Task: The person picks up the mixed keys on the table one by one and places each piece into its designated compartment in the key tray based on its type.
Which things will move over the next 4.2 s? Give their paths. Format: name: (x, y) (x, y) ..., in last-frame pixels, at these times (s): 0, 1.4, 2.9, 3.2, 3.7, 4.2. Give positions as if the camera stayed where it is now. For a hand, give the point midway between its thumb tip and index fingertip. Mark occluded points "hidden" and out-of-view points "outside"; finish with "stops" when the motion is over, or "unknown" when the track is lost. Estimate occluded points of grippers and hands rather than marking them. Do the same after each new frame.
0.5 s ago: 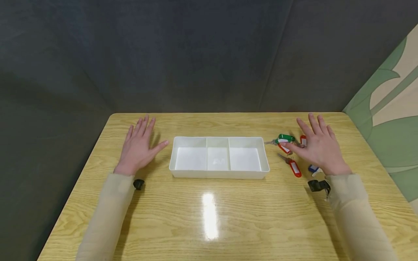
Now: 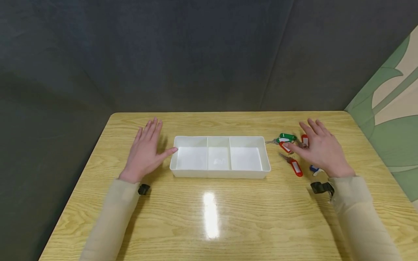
left hand: (173, 135) (192, 150) unknown
right hand: (300, 135) (301, 141) (299, 164) (299, 164) (301, 162) (304, 159)

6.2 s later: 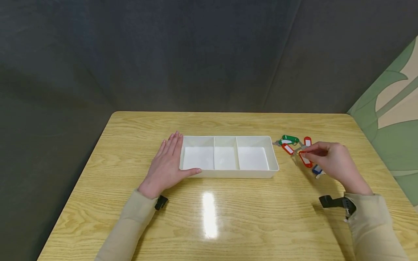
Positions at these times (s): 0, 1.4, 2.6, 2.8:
key with red tag: (304, 159) (303, 151) (301, 143) hidden
right hand: (309, 155) (309, 147) (307, 138) unknown

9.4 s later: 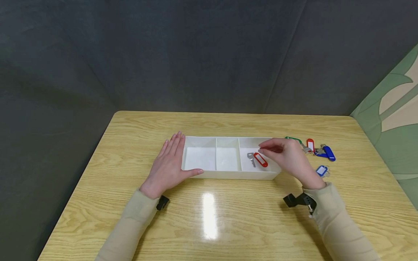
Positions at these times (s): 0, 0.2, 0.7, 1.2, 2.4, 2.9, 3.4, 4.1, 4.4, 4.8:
right hand: (265, 150) (266, 149) (267, 147) (272, 144) (289, 139) (301, 136) (314, 133) (323, 130) (322, 131) (318, 136)

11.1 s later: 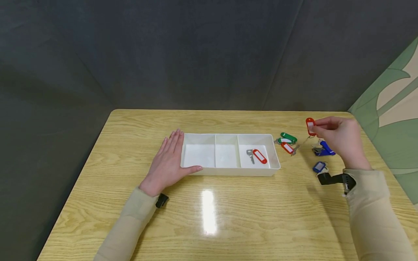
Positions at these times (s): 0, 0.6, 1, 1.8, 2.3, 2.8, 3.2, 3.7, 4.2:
key with red tag: (311, 128) (310, 126) (309, 124) (306, 122) (302, 121) (298, 121) (292, 123) (283, 127) (275, 134)
right hand: (317, 127) (316, 124) (315, 122) (311, 119) (308, 119) (303, 120) (298, 122) (289, 126) (280, 132)

